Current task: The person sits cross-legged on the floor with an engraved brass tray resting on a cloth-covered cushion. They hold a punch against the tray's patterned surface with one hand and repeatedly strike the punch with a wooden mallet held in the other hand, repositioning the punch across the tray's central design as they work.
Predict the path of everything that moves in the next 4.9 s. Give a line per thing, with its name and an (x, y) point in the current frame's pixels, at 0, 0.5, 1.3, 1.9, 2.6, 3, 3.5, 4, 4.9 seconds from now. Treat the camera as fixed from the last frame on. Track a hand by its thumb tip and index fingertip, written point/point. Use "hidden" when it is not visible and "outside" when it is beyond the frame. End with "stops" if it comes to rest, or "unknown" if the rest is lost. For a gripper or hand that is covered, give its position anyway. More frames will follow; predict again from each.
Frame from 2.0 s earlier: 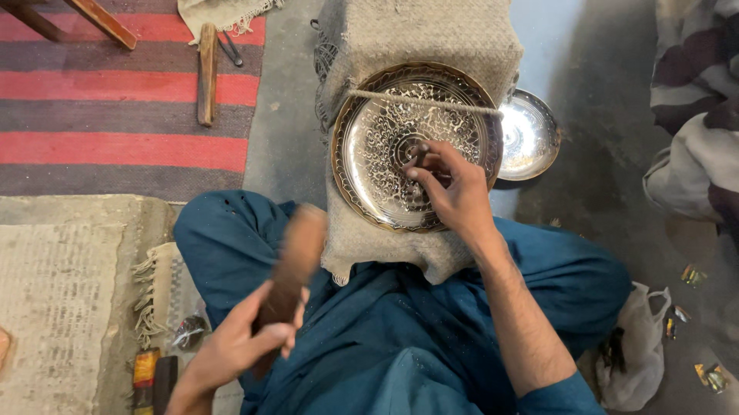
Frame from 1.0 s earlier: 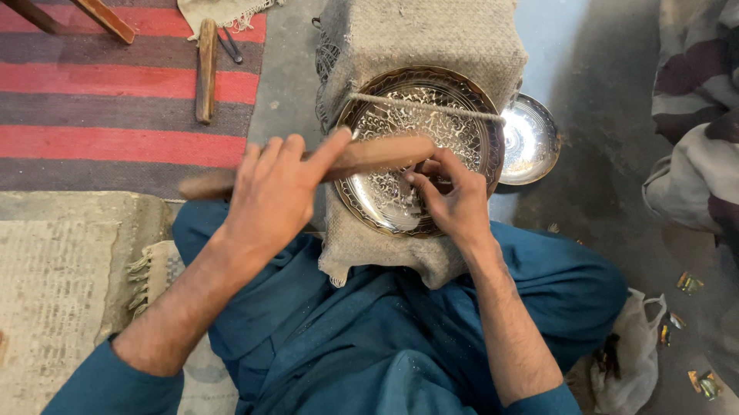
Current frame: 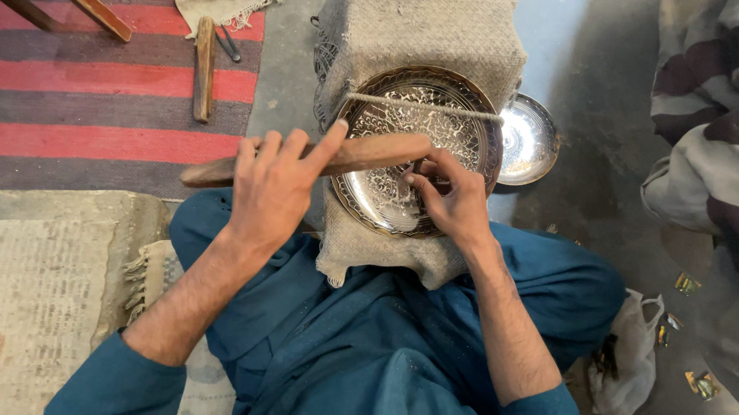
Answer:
wooden mallet stick: (308, 160) (335, 144) (340, 132) (317, 157) (323, 189) (324, 158) (312, 176) (317, 167) (302, 169)
small metal punch: (416, 169) (415, 166) (417, 161) (437, 153) (408, 169) stops
left hand: (310, 173)/(338, 117) (312, 171)/(342, 114) (321, 175)/(337, 102) (302, 187)/(314, 130) (312, 225)/(311, 167) (311, 200)/(318, 137) (303, 191)/(327, 138) (302, 185)/(322, 134) (298, 178)/(318, 127)
right hand: (411, 178)/(417, 150) (412, 179)/(416, 150) (414, 174)/(420, 148) (423, 164)/(426, 140) (406, 184)/(409, 157) stops

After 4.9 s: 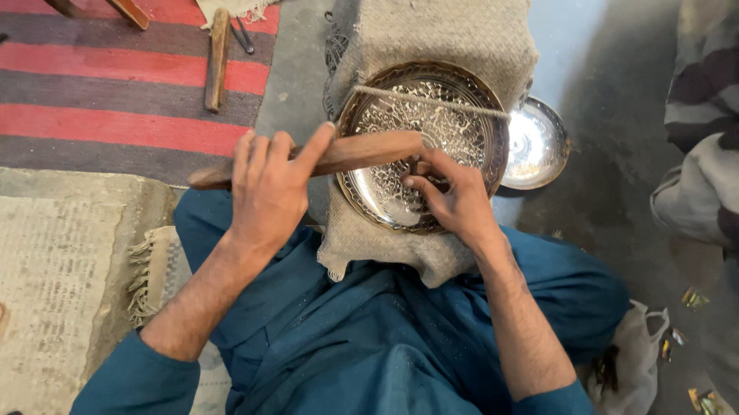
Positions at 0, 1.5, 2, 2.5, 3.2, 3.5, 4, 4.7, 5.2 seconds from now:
wooden mallet stick: (308, 160) (306, 168) (310, 210) (314, 192) (313, 188) (306, 191) (314, 170) (317, 190) (309, 177)
small metal punch: (412, 168) (428, 153) (400, 175) stops
left hand: (304, 169)/(325, 119) (294, 201)/(301, 146) (306, 246)/(296, 198) (303, 220)/(310, 160) (302, 212)/(310, 156) (300, 209)/(308, 154) (309, 206)/(312, 148) (308, 210)/(317, 151) (302, 200)/(303, 146)
right hand: (410, 183)/(413, 151) (417, 171)/(417, 151) (404, 190)/(400, 163) (401, 191)/(399, 165) (400, 190)/(396, 161) (400, 191)/(397, 164) stops

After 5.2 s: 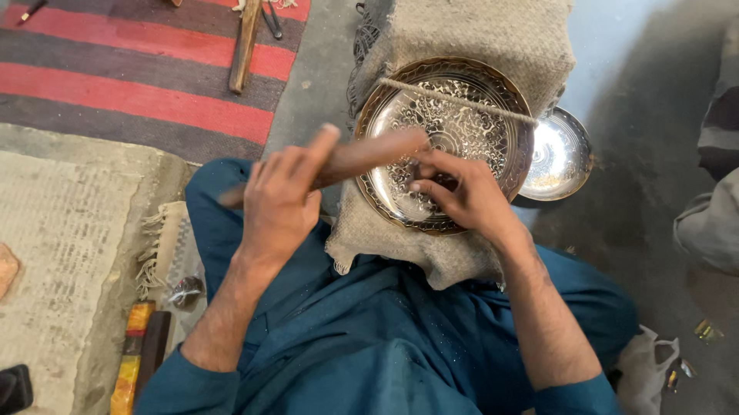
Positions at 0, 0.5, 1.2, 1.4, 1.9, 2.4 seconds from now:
wooden mallet stick: (326, 166) (316, 190) (339, 193) (343, 187) (350, 180) (348, 179)
small metal punch: (417, 171) (471, 145) (430, 162) stops
left hand: (316, 188)/(323, 134) (316, 223)/(310, 171) (331, 231)/(326, 182) (334, 224)/(330, 165) (332, 203)/(345, 147) (333, 201)/(346, 150)
right hand: (416, 187)/(414, 166) (463, 161)/(465, 138) (436, 181)/(428, 151) stops

